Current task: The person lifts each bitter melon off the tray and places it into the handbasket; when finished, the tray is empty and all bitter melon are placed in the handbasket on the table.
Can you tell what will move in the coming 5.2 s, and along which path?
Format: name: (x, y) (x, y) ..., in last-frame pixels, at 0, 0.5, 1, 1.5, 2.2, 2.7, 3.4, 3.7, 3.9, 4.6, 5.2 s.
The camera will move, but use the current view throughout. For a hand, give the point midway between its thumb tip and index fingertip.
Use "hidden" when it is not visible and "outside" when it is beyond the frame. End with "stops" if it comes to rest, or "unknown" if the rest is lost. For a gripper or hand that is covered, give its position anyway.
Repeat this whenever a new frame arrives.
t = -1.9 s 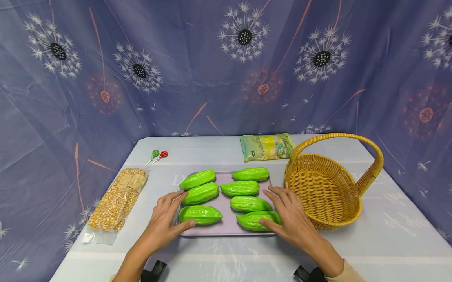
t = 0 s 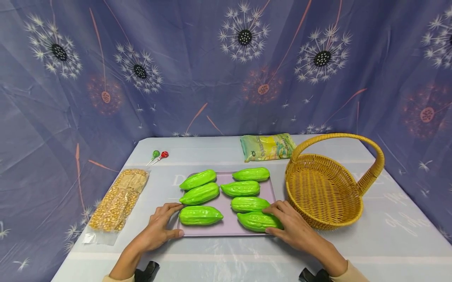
green bitter melon: (260, 222) (260, 221) (261, 222) (273, 210) (302, 196) (316, 185) (323, 174) (323, 167) (322, 166) (316, 167) (314, 169)
right hand: (266, 224) (265, 223) (267, 223) (281, 213) (307, 200) (319, 188) (328, 175) (329, 165) (329, 161) (321, 164) (319, 168)

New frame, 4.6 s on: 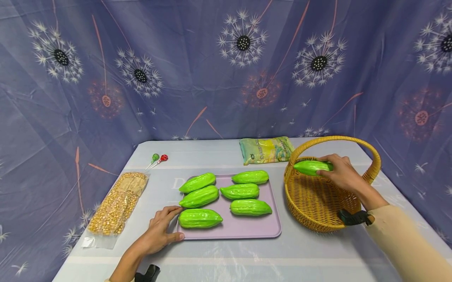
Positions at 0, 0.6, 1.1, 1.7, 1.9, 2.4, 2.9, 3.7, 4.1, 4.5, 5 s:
right hand: (319, 166) (318, 170) (316, 173) (316, 173) (318, 173) (316, 173) (314, 169) (316, 167) (314, 171) (311, 176) (302, 185)

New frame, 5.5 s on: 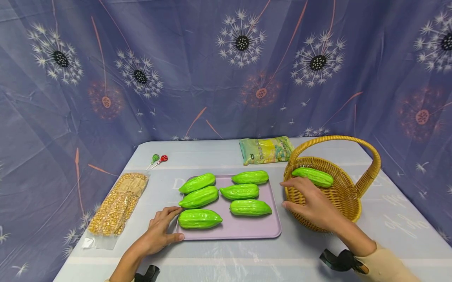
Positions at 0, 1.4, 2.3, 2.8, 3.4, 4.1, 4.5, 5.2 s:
green bitter melon: (251, 208) (251, 208) (251, 205) (250, 206) (251, 207) (261, 203) (276, 195) (302, 186)
right hand: (283, 196) (255, 212) (254, 208) (254, 207) (255, 208) (267, 204) (283, 197) (311, 189)

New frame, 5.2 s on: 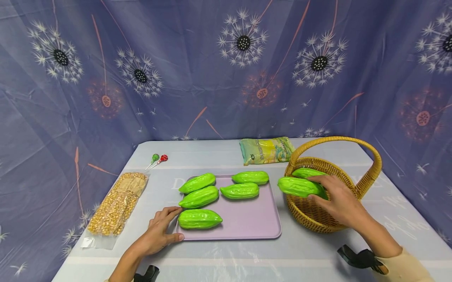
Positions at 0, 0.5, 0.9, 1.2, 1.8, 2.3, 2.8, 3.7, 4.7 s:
green bitter melon: (302, 187) (311, 183) (316, 176) (314, 175) (313, 175) (310, 179) (309, 184) stops
right hand: (312, 190) (322, 184) (325, 177) (323, 174) (319, 173) (316, 180) (315, 186) stops

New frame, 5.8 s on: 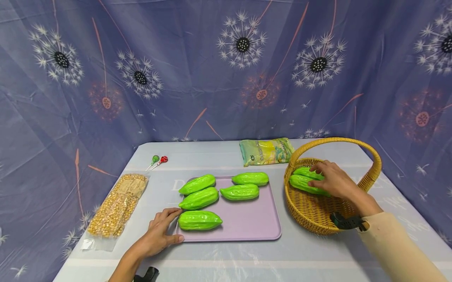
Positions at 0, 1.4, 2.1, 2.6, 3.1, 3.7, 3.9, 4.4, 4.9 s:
right hand: (312, 179) (293, 187) (265, 199) (249, 201) (231, 212) (215, 219) (210, 220) (204, 218) (202, 220)

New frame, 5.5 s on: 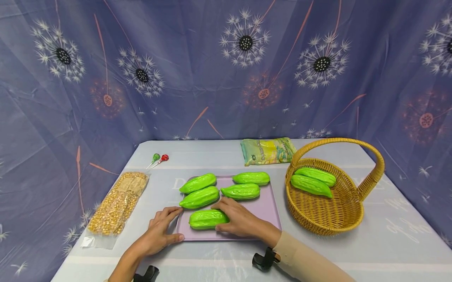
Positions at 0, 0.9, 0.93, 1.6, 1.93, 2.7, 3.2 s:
green bitter melon: (210, 219) (212, 225) (212, 225) (217, 221) (225, 214) (251, 199) (269, 190)
right hand: (213, 221) (214, 221) (214, 221) (219, 220) (229, 215) (253, 200) (272, 190)

